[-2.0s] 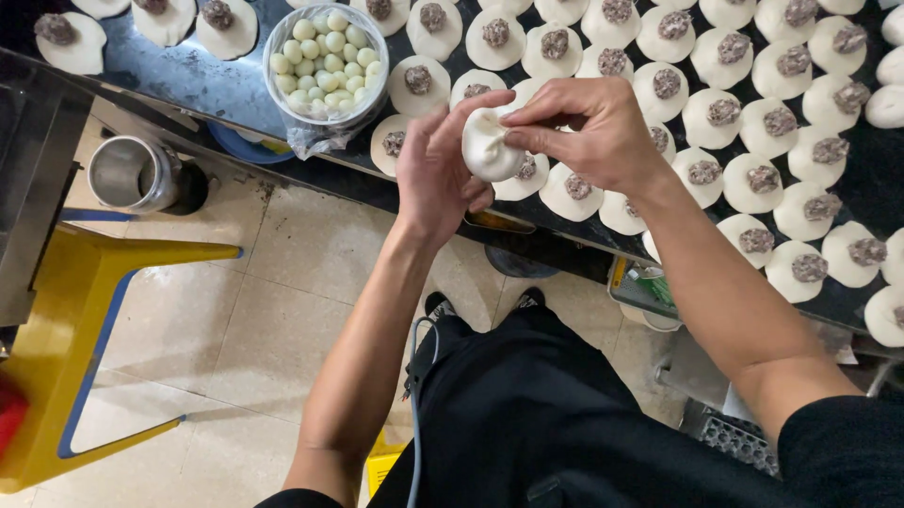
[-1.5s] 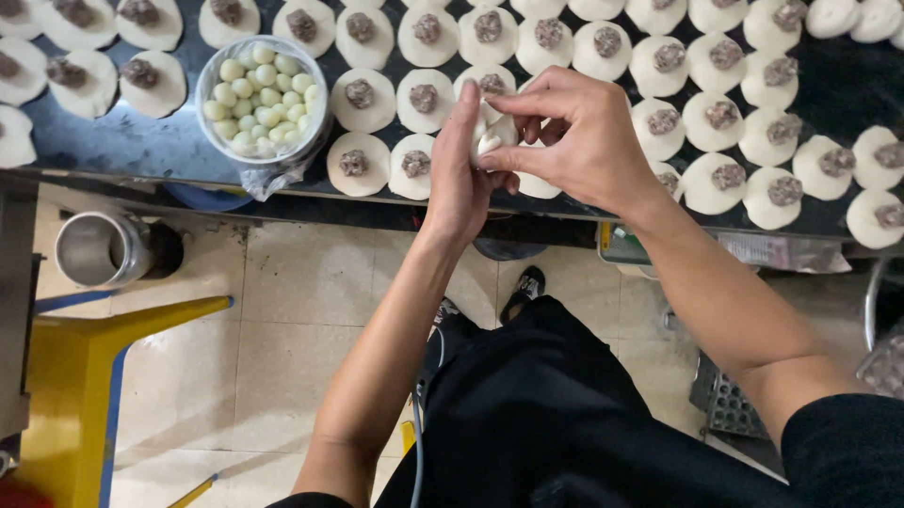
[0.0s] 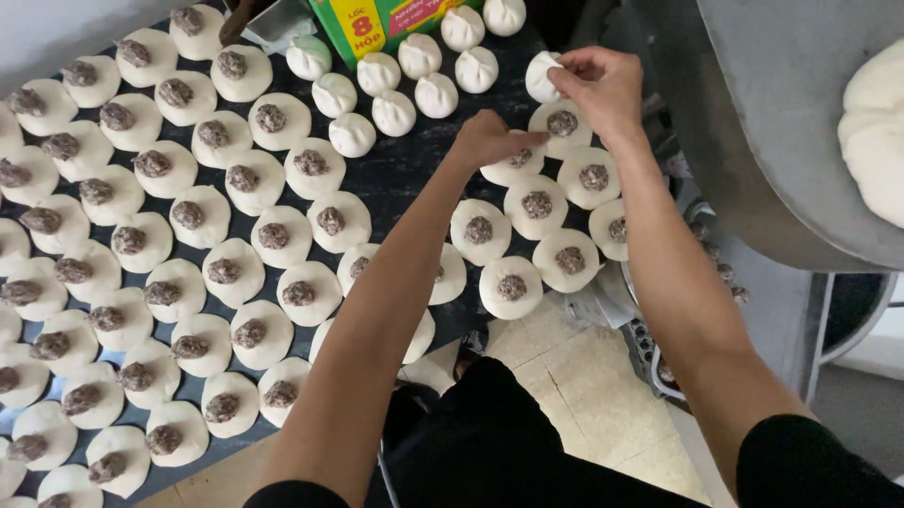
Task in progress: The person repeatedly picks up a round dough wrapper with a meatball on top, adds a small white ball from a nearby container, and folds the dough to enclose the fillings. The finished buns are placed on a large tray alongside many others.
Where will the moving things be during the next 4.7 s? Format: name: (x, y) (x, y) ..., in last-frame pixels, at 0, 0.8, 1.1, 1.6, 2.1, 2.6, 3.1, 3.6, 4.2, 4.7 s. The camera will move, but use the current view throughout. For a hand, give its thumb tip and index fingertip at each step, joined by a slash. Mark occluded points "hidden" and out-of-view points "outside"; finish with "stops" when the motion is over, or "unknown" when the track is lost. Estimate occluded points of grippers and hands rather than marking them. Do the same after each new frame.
pleated white bun: (545, 76) (502, 63) (502, 63) (502, 63) (502, 63) hidden hidden hidden hidden hidden
dough wrapper with meatball: (514, 158) (503, 174) (457, 183) (377, 149) (258, 264) outside outside outside outside outside
left hand: (537, 145)/(498, 155) (515, 202)/(512, 167) (468, 194)/(461, 177) (387, 138)/(384, 130) (174, 258)/(230, 235) outside outside outside outside outside
right hand: (551, 71)/(557, 61) (534, 127)/(524, 118) (527, 140)/(516, 135) (473, 208)/(470, 197) (287, 209)/(260, 229) (51, 476)/(105, 457) outside outside outside outside

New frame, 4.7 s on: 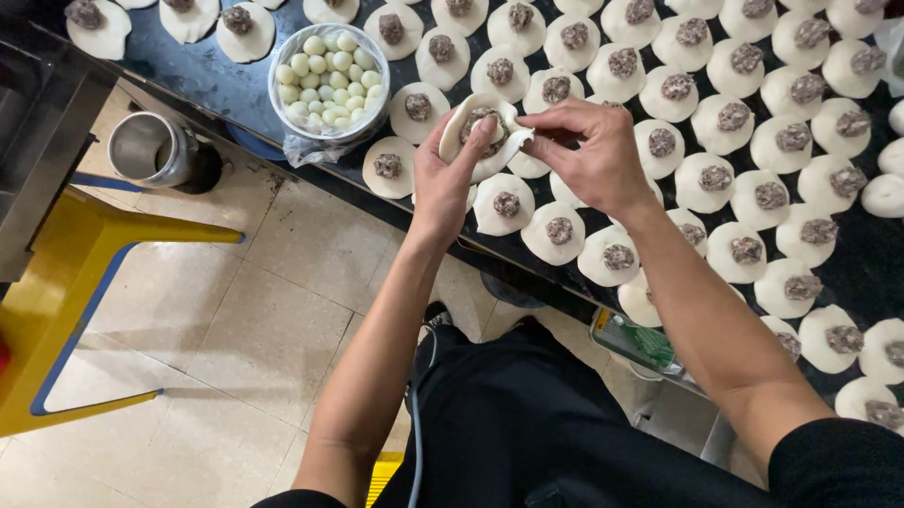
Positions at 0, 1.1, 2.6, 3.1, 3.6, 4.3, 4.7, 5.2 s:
dough wrapper with meatball: (482, 135) (526, 164) (530, 185) (510, 171) (572, 183) (774, 238) outside outside
left hand: (487, 126)/(490, 105) (544, 165)/(548, 142) (540, 163)/(564, 137) (479, 121)/(536, 147) (600, 140)/(610, 154) (869, 178)/(871, 232) outside outside
right hand: (524, 144)/(522, 118) (555, 170)/(557, 156) (552, 181)/(549, 162) (540, 205)/(548, 129) (595, 194)/(603, 173) (847, 247)/(860, 236) outside outside

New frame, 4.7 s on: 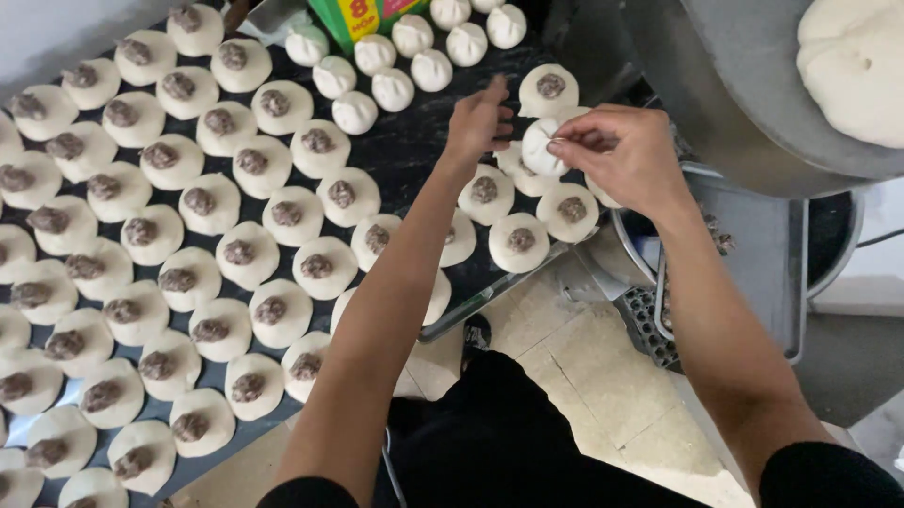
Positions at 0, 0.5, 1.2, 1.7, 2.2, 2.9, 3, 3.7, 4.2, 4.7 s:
dough wrapper with meatball: (544, 147) (621, 112) (537, 55) (544, 59) (544, 59) (544, 59) (544, 59) hidden hidden hidden
dough wrapper with meatball: (548, 92) (570, 84) (564, 94) (564, 89) (457, 65) (304, 247) (263, 291) outside outside outside
left hand: (497, 77)/(508, 94) (587, 85)/(563, 91) (575, 118)/(556, 90) (579, 101)/(568, 81) (471, 46)/(466, 50) (327, 228)/(310, 216) (286, 268)/(275, 254) outside outside outside
right hand: (553, 147)/(560, 134) (640, 94)/(643, 87) (557, 35)/(553, 28) (590, 124)/(594, 113) (591, 120)/(586, 113) (345, 181)/(333, 206) (295, 220)/(292, 240) (15, 499)/outside (50, 458)/(28, 447) (23, 485)/(8, 479)

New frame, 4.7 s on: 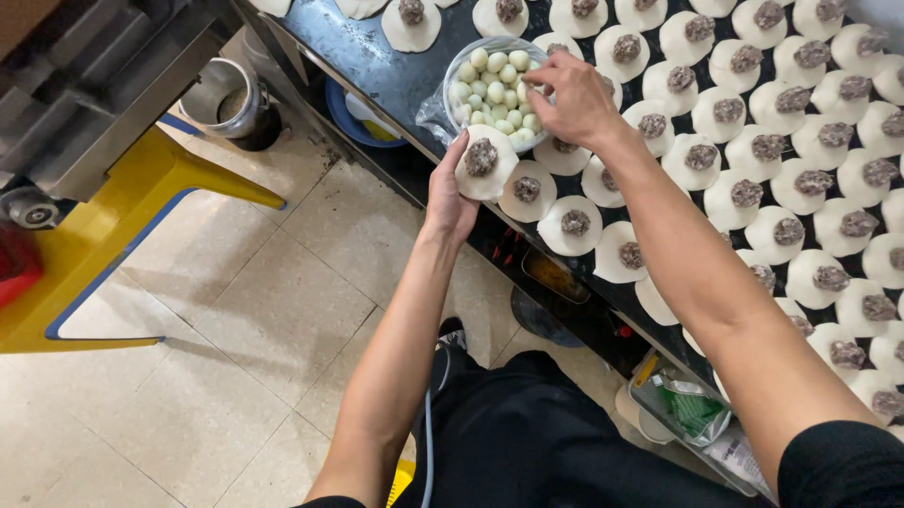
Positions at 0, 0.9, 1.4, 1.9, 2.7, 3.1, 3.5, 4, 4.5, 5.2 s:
dough wrapper with meatball: (483, 161) (506, 150) (574, 136) (636, 149) (661, 189) (661, 188) (667, 175) (676, 187) (647, 203) (716, 209)
small white egg: (525, 90) (514, 136) (579, 124) (638, 140) hidden hidden hidden hidden hidden hidden
left hand: (461, 136)/(484, 129) (492, 128)/(509, 116) (568, 124)/(577, 116) (646, 137)/(648, 126) (683, 181)/(690, 181) (677, 184)/(678, 177) (680, 164)/(676, 165) (662, 155)/(686, 166) (655, 180)/(679, 172) (722, 163)/(738, 201)
right hand: (528, 94)/(525, 79) (511, 150)/(513, 123) (611, 174)/(607, 141) (669, 175)/(677, 148) (693, 194)/(703, 166) (690, 201)/(697, 187) (697, 192)/(704, 179) (704, 185)/(710, 171) (669, 204)/(672, 186) (709, 228)/(742, 187)

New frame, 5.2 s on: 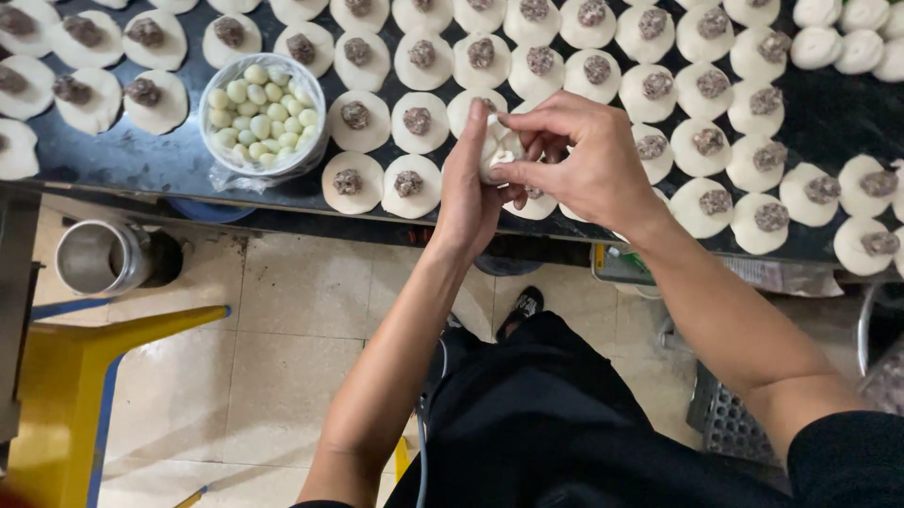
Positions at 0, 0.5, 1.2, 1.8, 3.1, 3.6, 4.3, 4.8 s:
dough wrapper with meatball: (499, 150) (656, 128) outside outside hidden hidden hidden hidden
dough wrapper with meatball: (869, 185) (869, 185) (869, 185) (817, 171) (554, 112) (305, 226) (296, 193) (331, 157)
small white egg: hidden hidden hidden hidden hidden (291, 126) (303, 174) (338, 140)
left hand: (471, 109)/(516, 128) (631, 57)/(674, 79) (868, 95)/(850, 109) (832, 159)/(805, 137) (529, 93)/(542, 85) (304, 205)/(308, 191) (288, 177)/(303, 153) (331, 143)/(338, 130)
right hand: (497, 175)/(501, 121) (671, 129)/(681, 116) outside (857, 163)/(839, 129) (604, 68)/(561, 71) (294, 127)/(278, 115) (309, 188)/(293, 162) (392, 161)/(361, 142)

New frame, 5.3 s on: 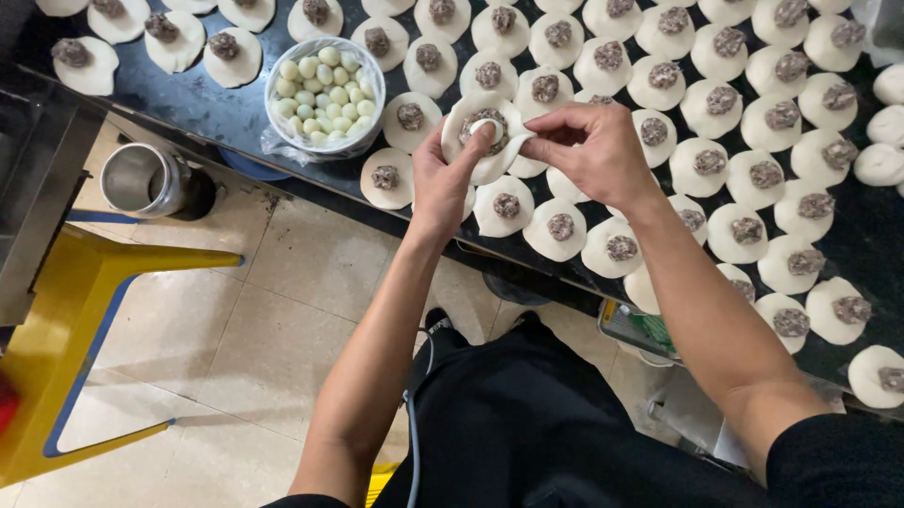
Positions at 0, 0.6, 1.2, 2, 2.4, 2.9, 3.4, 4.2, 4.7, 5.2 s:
dough wrapper with meatball: (483, 135) (524, 150) (533, 155) (546, 158) (544, 154) (529, 162) (553, 161) (850, 207) outside outside
left hand: (487, 131)/(490, 114) (544, 141)/(546, 132) (544, 152)/(548, 135) (542, 144)/(562, 132) (540, 135)/(556, 125) (496, 111)/(551, 132) (546, 116)/(570, 144) (785, 190)/(782, 210) outside outside
right hand: (523, 147)/(525, 128) (560, 158)/(561, 137) (557, 159)/(558, 142) (562, 153)/(560, 124) (566, 153)/(569, 134) (550, 163)/(551, 144) (549, 181)/(564, 134) (892, 211)/(903, 208) outside outside

